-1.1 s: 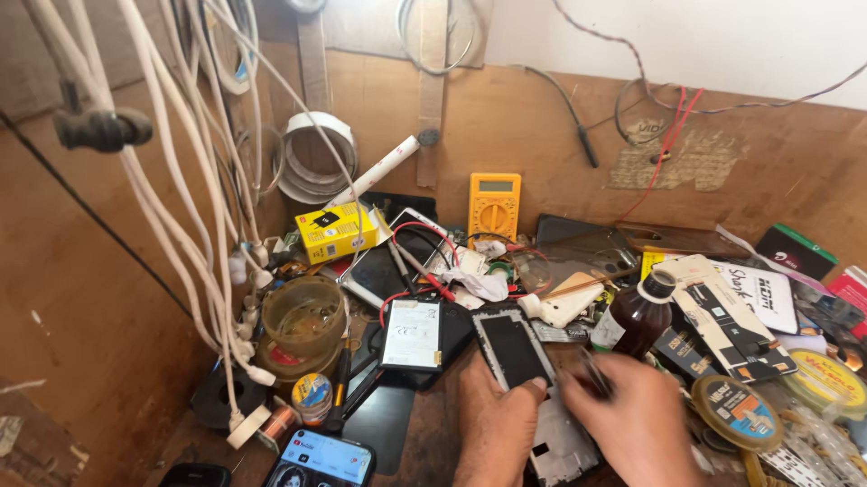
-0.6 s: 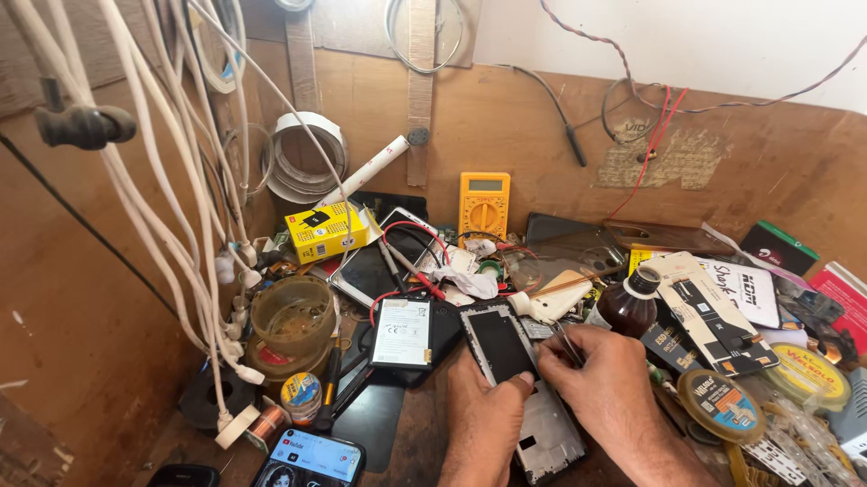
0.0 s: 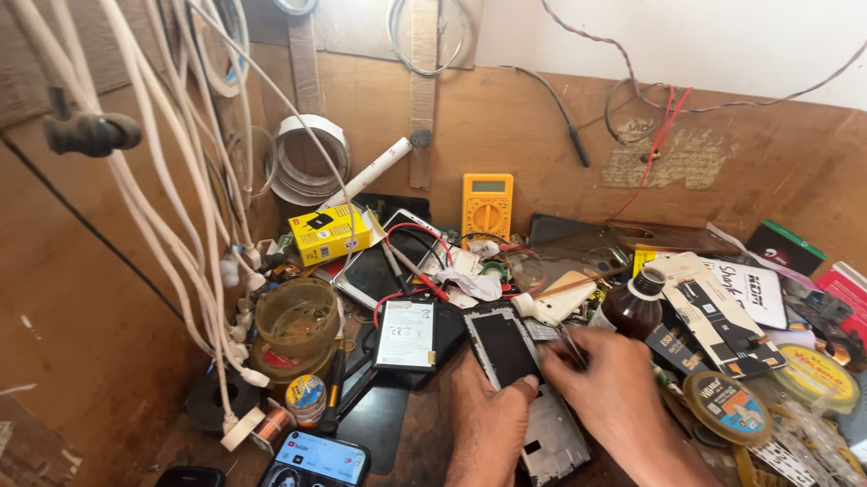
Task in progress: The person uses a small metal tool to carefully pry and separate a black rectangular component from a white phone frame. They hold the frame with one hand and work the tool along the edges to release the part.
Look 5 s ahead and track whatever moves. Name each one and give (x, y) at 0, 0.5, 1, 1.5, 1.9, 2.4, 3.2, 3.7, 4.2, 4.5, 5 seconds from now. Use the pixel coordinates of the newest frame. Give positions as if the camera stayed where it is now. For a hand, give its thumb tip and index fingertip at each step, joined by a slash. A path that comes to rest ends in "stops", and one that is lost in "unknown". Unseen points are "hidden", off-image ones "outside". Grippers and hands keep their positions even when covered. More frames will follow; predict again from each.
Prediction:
metal tweezers: (573, 348) (566, 348) (591, 381) (656, 434) (621, 426) (616, 441) (613, 443) (613, 441) (605, 434) (605, 429) (599, 419)
left hand: (533, 381)/(518, 340) (529, 382)/(514, 347) (533, 383)/(521, 352) (535, 378)/(524, 348) (526, 368)/(510, 339) (522, 367)/(506, 344) (523, 371)/(505, 345) (523, 370)/(500, 341) (522, 372)/(500, 345) (524, 370)/(507, 348) (526, 370)/(512, 343)
right hand: (552, 359)/(562, 350) (545, 358)/(553, 352) (565, 392)/(575, 386) (620, 442)/(636, 446) (611, 426)/(614, 402) (607, 440)/(611, 424) (603, 441)/(604, 423) (603, 439)/(600, 418) (589, 427)/(586, 405) (589, 424)/(593, 405) (583, 423)/(587, 393)

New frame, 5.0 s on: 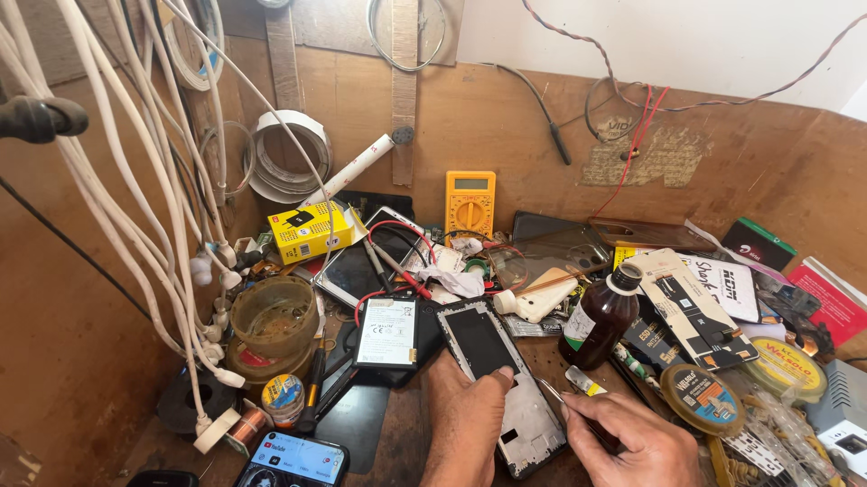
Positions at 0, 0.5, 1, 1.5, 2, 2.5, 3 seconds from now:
metal tweezers: (581, 414) (571, 403) (564, 385) (556, 368) (545, 343) (552, 357) (554, 361)
left hand: (509, 366)/(495, 340) (511, 370)/(497, 340) (513, 375)/(505, 337) (518, 382)/(512, 342) stops
right hand: (565, 418)/(569, 389) (560, 406)/(563, 382) (560, 393)/(561, 374) (548, 371)/(549, 353) (535, 344)/(535, 328) (542, 359)/(543, 341) (542, 361)/(543, 339)

